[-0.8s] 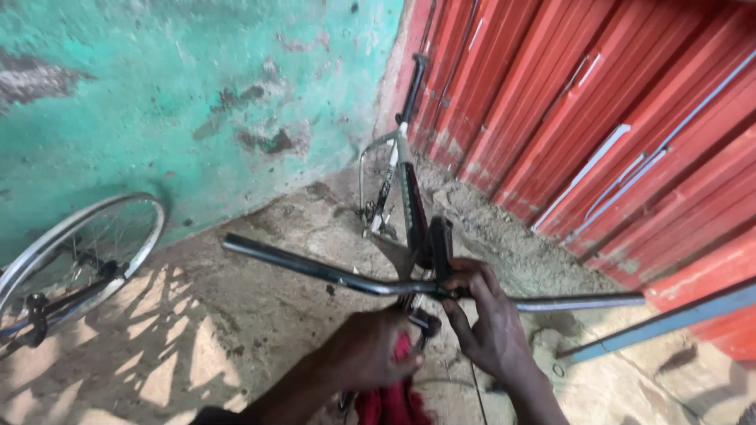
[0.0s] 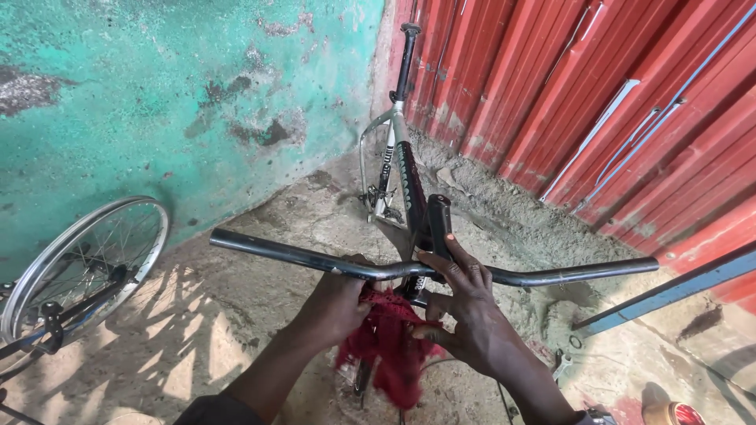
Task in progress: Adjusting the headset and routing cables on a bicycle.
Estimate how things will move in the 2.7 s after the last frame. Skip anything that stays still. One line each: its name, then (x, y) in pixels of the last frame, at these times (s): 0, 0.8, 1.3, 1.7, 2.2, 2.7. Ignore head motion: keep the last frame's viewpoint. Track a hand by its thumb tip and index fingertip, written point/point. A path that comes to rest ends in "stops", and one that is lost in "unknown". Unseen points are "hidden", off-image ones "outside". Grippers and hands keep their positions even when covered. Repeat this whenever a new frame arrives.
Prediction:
red cleaning rag: (390, 342) (371, 264) (416, 216) (414, 278) (403, 274) (401, 273)
left hand: (366, 307)/(370, 277) (374, 237)/(378, 233) (456, 207)/(460, 208) (459, 236)/(455, 231) (434, 223)/(441, 224) (430, 213)/(439, 199)
right hand: (409, 337)/(436, 328) (445, 274)/(459, 242) (428, 286)/(457, 247) (433, 296)/(460, 244) (416, 301)/(453, 240) (416, 301)/(455, 238)

